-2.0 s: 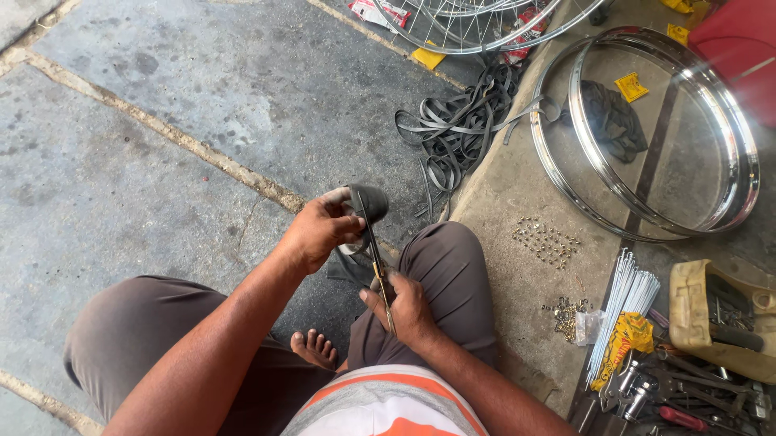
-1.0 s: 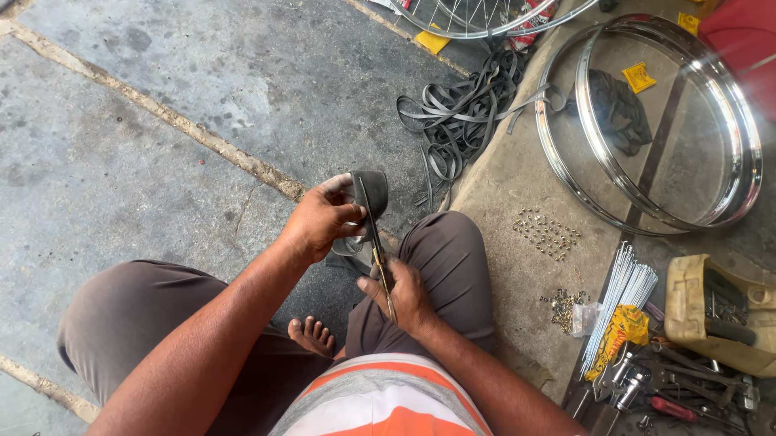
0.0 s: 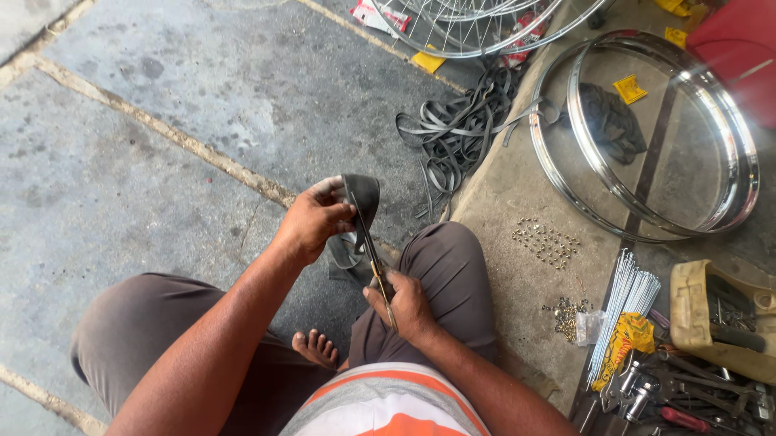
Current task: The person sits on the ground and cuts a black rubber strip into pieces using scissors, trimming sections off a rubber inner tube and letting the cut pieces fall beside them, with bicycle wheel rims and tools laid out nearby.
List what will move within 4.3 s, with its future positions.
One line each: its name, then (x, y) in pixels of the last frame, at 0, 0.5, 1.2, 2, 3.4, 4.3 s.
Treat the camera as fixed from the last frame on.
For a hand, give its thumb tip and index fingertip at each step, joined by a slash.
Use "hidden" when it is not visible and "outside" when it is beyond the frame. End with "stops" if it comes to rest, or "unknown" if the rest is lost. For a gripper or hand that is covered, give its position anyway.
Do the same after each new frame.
left hand: (351, 206)/(353, 184) (362, 222)/(364, 192) (352, 208)/(354, 191) (353, 213)/(356, 186) (354, 216)/(357, 193) (348, 209)/(352, 194)

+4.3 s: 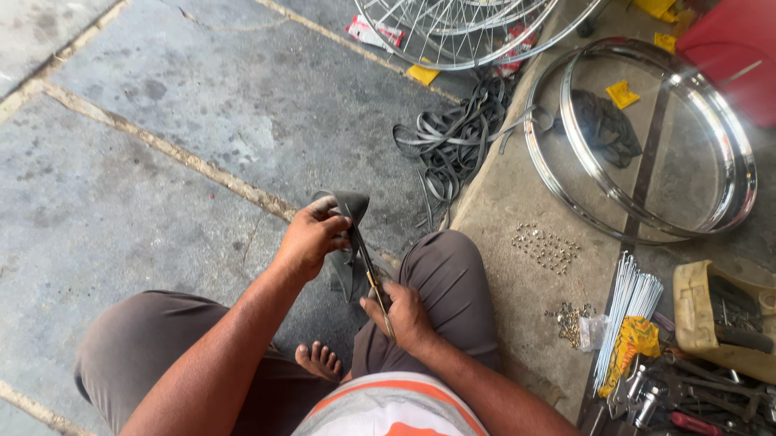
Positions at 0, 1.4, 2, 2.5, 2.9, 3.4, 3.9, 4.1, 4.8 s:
scissors with brass handles: (370, 276) (368, 267) (361, 280) (346, 298) (346, 303) (344, 305) (328, 293) (322, 296) (327, 290)
black rubber inner tube strip: (350, 208) (345, 213) (334, 222) (290, 220) (279, 237) (275, 245) (262, 236) (260, 237) (273, 232)
left hand: (347, 221)/(351, 206) (362, 231)/(364, 220) (309, 217)/(304, 234) (289, 221)/(298, 197) (267, 231)/(272, 204) (206, 225)/(269, 206) (189, 230)/(258, 205) (188, 231)/(256, 206) (209, 220)/(271, 202)
right hand: (364, 302)/(376, 302) (357, 289)/(372, 291) (355, 300)/(369, 295) (347, 319)/(358, 303) (346, 325)/(356, 309) (345, 325)/(356, 311) (329, 319)/(341, 305) (322, 324)/(336, 311) (326, 317)/(342, 305)

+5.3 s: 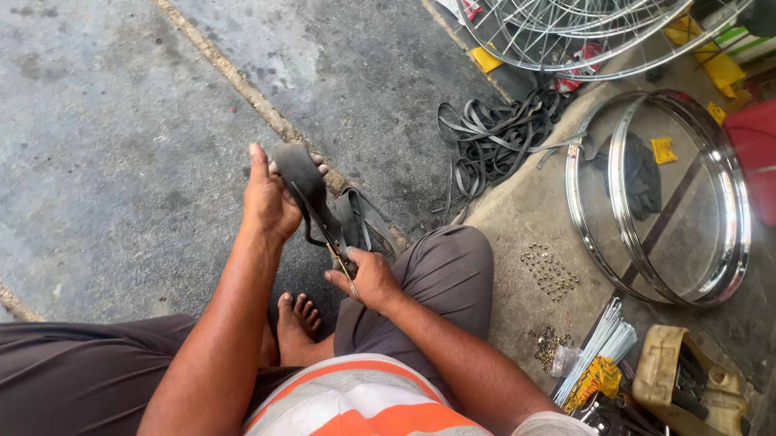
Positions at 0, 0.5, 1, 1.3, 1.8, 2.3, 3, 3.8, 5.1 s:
scissors with brass handles: (333, 251) (337, 246) (342, 242) stops
black rubber inner tube strip: (303, 178) (303, 176) (319, 178) (324, 179) (327, 181) (323, 177) (331, 179) stops
left hand: (247, 141)/(304, 144) (303, 177)/(302, 164) (319, 186)/(319, 166) (322, 184)/(324, 161) (321, 182)/(326, 162) (318, 181)/(323, 160) (327, 189)/(329, 163) (328, 188)/(330, 163) (327, 180)/(324, 183)
right hand: (327, 275)/(342, 267) (327, 270)/(345, 265) (329, 268)/(338, 264) (329, 267)/(339, 264) (331, 265)/(343, 264) (335, 264)/(349, 263) stops

